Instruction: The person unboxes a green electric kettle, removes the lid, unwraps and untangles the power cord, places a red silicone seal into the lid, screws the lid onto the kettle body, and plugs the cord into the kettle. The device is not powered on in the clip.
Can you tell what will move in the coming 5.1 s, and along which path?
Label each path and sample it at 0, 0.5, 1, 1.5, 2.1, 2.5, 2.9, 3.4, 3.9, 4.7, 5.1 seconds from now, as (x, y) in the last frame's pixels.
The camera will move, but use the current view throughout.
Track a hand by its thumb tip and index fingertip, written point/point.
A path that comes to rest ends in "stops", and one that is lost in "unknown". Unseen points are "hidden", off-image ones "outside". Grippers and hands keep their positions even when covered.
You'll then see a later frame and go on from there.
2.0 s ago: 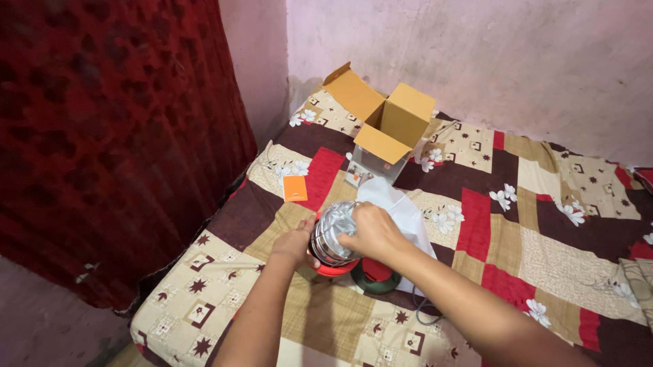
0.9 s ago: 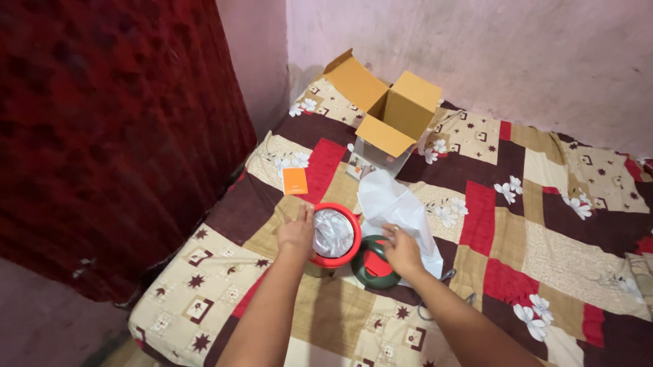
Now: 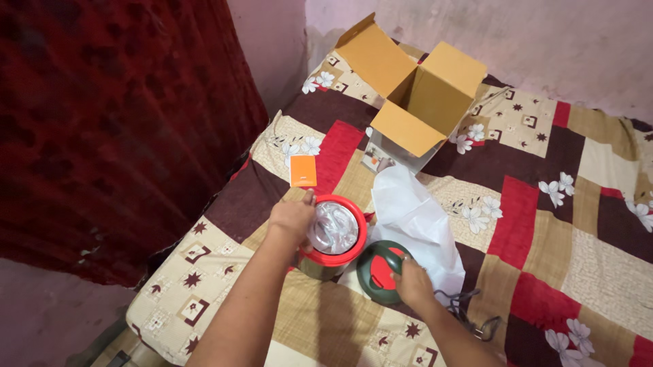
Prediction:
green kettle body with red rim: (329, 250) (330, 248) (326, 263) (320, 265) (320, 265) (321, 265) (319, 265) (319, 266) (326, 270) (332, 267) (332, 267)
green and red kettle lid: (386, 272) (435, 200) (341, 227) (330, 235) (331, 236) (331, 236) (329, 234) (334, 235) (353, 242) (362, 243) (365, 248)
white plastic bag: (414, 226) (432, 245) (370, 289) stops
left hand: (303, 253)/(309, 190) (305, 251)/(312, 192) (309, 248)/(309, 200) (308, 255)/(303, 205) (307, 252)/(314, 208) (308, 259)/(314, 205) (308, 260)/(313, 206) (313, 261)/(317, 204) (319, 265)/(326, 214) (325, 262)/(334, 214) (325, 264)/(336, 213)
right hand: (394, 275)/(403, 255) (444, 209)/(445, 212) (362, 224)/(375, 211) (348, 228)/(353, 201) (350, 233)/(350, 204) (360, 232)/(342, 214) (351, 233)/(354, 207) (344, 235)/(363, 210) (367, 243)/(373, 212) (380, 238)/(386, 205) (390, 252)/(371, 225)

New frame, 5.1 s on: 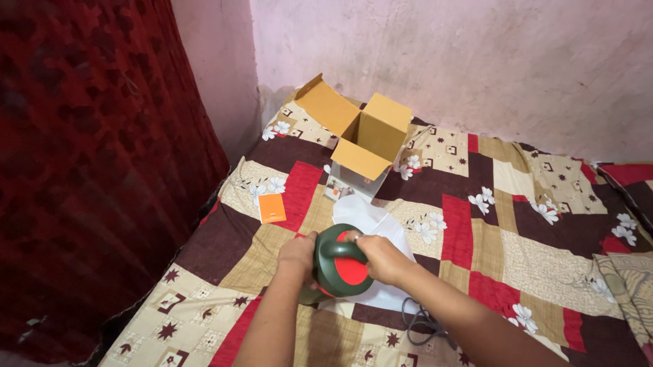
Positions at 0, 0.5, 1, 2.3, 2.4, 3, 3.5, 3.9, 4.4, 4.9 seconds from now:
green kettle body with red rim: (314, 291) (316, 285) (316, 291) (326, 283) (327, 288) (327, 285) (324, 291) (324, 294) stops
green and red kettle lid: (344, 260) (347, 261) (349, 262) (380, 268) (380, 269) (385, 273) (364, 267) (365, 271) stops
left hand: (308, 288)/(311, 239) (306, 288)/(309, 238) (316, 290)/(322, 233) (364, 306)/(354, 236) (365, 305)/(351, 237) (361, 305)/(354, 239) (343, 304)/(338, 237) (343, 307)/(339, 239) stops
right hand: (365, 264)/(345, 242) (370, 259)/(363, 256) (368, 261)/(365, 258) (413, 267)/(395, 260) (416, 267)/(395, 260) (383, 273)/(386, 238) (388, 309)/(347, 250) (387, 301)/(353, 267) (367, 284)/(354, 236) (362, 262)/(382, 245)

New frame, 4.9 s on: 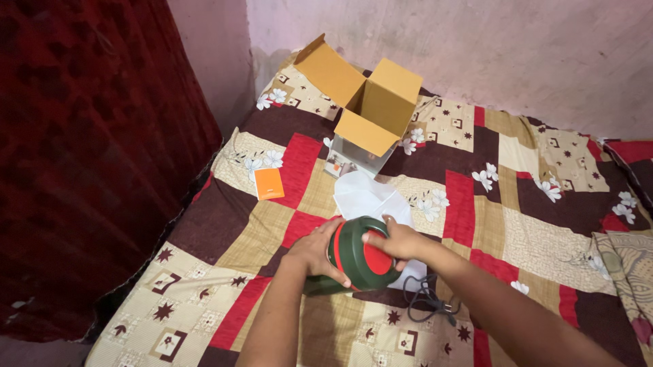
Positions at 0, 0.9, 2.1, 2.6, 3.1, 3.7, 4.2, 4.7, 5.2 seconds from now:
green and red kettle lid: (368, 253) (355, 249) stops
left hand: (342, 289)/(340, 218) (330, 287)/(329, 215) stops
right hand: (365, 241)/(384, 223) (385, 267)/(367, 224) (357, 248)/(365, 233) (358, 240)/(361, 209) (367, 223)/(372, 213) (380, 281)/(365, 226) (363, 271)/(375, 233) (360, 273)/(356, 240) (355, 256)/(355, 237)

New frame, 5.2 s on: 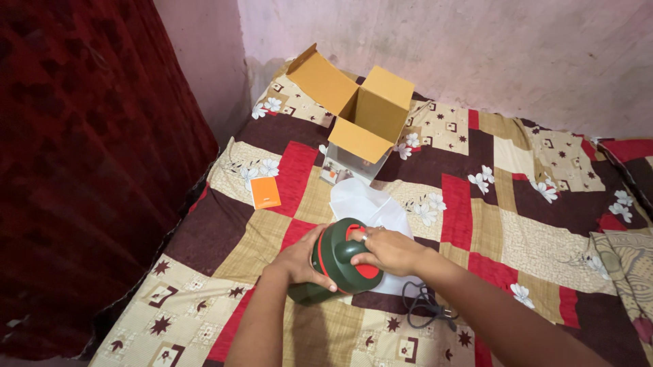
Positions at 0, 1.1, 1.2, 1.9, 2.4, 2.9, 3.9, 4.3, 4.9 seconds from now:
green kettle body with red rim: (310, 282) (310, 282) (312, 278) (328, 281) (309, 282) stops
green and red kettle lid: (352, 255) (349, 256) (352, 257) (356, 256) (320, 255) stops
gray power cord: (428, 306) (428, 306) (428, 306) (428, 306) (428, 300) (423, 300) (476, 264) (475, 221) (402, 263)
left hand: (329, 293)/(327, 224) (327, 291)/(325, 223) (330, 292)/(330, 224) (344, 255)/(336, 217) (339, 241)/(340, 218) (347, 257)/(354, 237) (361, 227)/(338, 242) (270, 203)/(246, 227) (362, 183)/(354, 181)
right hand: (353, 263)/(353, 244) (338, 254)/(348, 231) (346, 255)/(357, 237) (351, 244)/(358, 224) (431, 274)/(428, 264) (406, 269)/(409, 260) (405, 217)/(403, 212) (440, 176)/(440, 179) (356, 197)/(356, 206)

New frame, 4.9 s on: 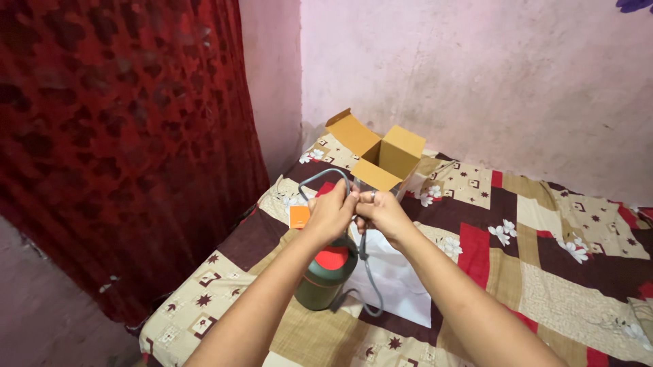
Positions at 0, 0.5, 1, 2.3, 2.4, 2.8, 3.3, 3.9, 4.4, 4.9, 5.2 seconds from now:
gray power cord: (357, 219) (337, 216) (350, 215) (356, 204) (354, 204) (348, 226) (358, 226) (347, 211) (346, 205) (343, 186) (351, 200)
left hand: (355, 193)/(351, 194) (298, 173)/(291, 182) (295, 178)/(279, 191) (278, 184)/(277, 181) (276, 186)/(266, 181) (309, 208)/(301, 191) (368, 213)/(359, 213) (310, 210)/(295, 209) (297, 201)/(292, 198) (357, 214)/(345, 191) (364, 196)/(362, 205)
right hand: (352, 205)/(351, 211) (340, 231)/(356, 236) (375, 226)/(366, 223) (420, 214)/(412, 218) (423, 220)/(412, 223) (388, 203)/(389, 203) (364, 211)/(364, 214) (389, 214)/(400, 230) (404, 215)/(421, 232) (385, 210)/(383, 220) (358, 224)/(364, 232)

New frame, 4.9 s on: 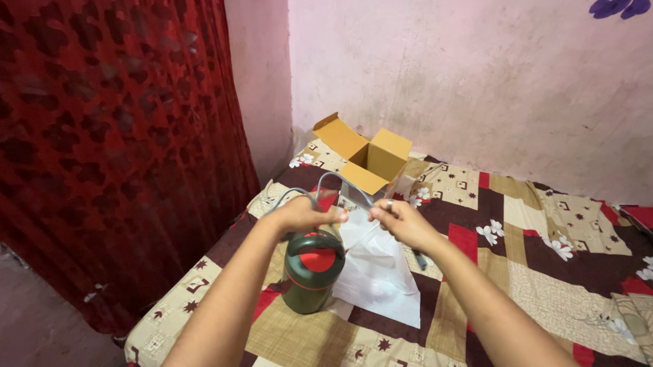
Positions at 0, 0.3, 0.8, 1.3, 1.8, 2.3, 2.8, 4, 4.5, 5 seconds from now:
gray power cord: (332, 189) (339, 202) (311, 219) (333, 237) (330, 213) (302, 200) (279, 210) (282, 157) (275, 182) (273, 178)
left hand: (347, 217)/(336, 194) (353, 199)/(352, 208) (307, 204)/(300, 215) (321, 209)/(334, 243) (291, 228)/(304, 195) (147, 215)/(153, 224) (178, 176)/(172, 165) (214, 151)/(202, 159) (238, 141)/(222, 146) (310, 155)/(321, 165)
right hand: (375, 213)/(374, 222) (349, 227)/(354, 235) (339, 228)/(336, 236) (327, 244)/(328, 244) (363, 207)/(360, 212) (387, 189)/(384, 196) (328, 197)/(323, 212) (420, 161)/(427, 175) (360, 180)/(366, 185) (265, 168)/(282, 131)

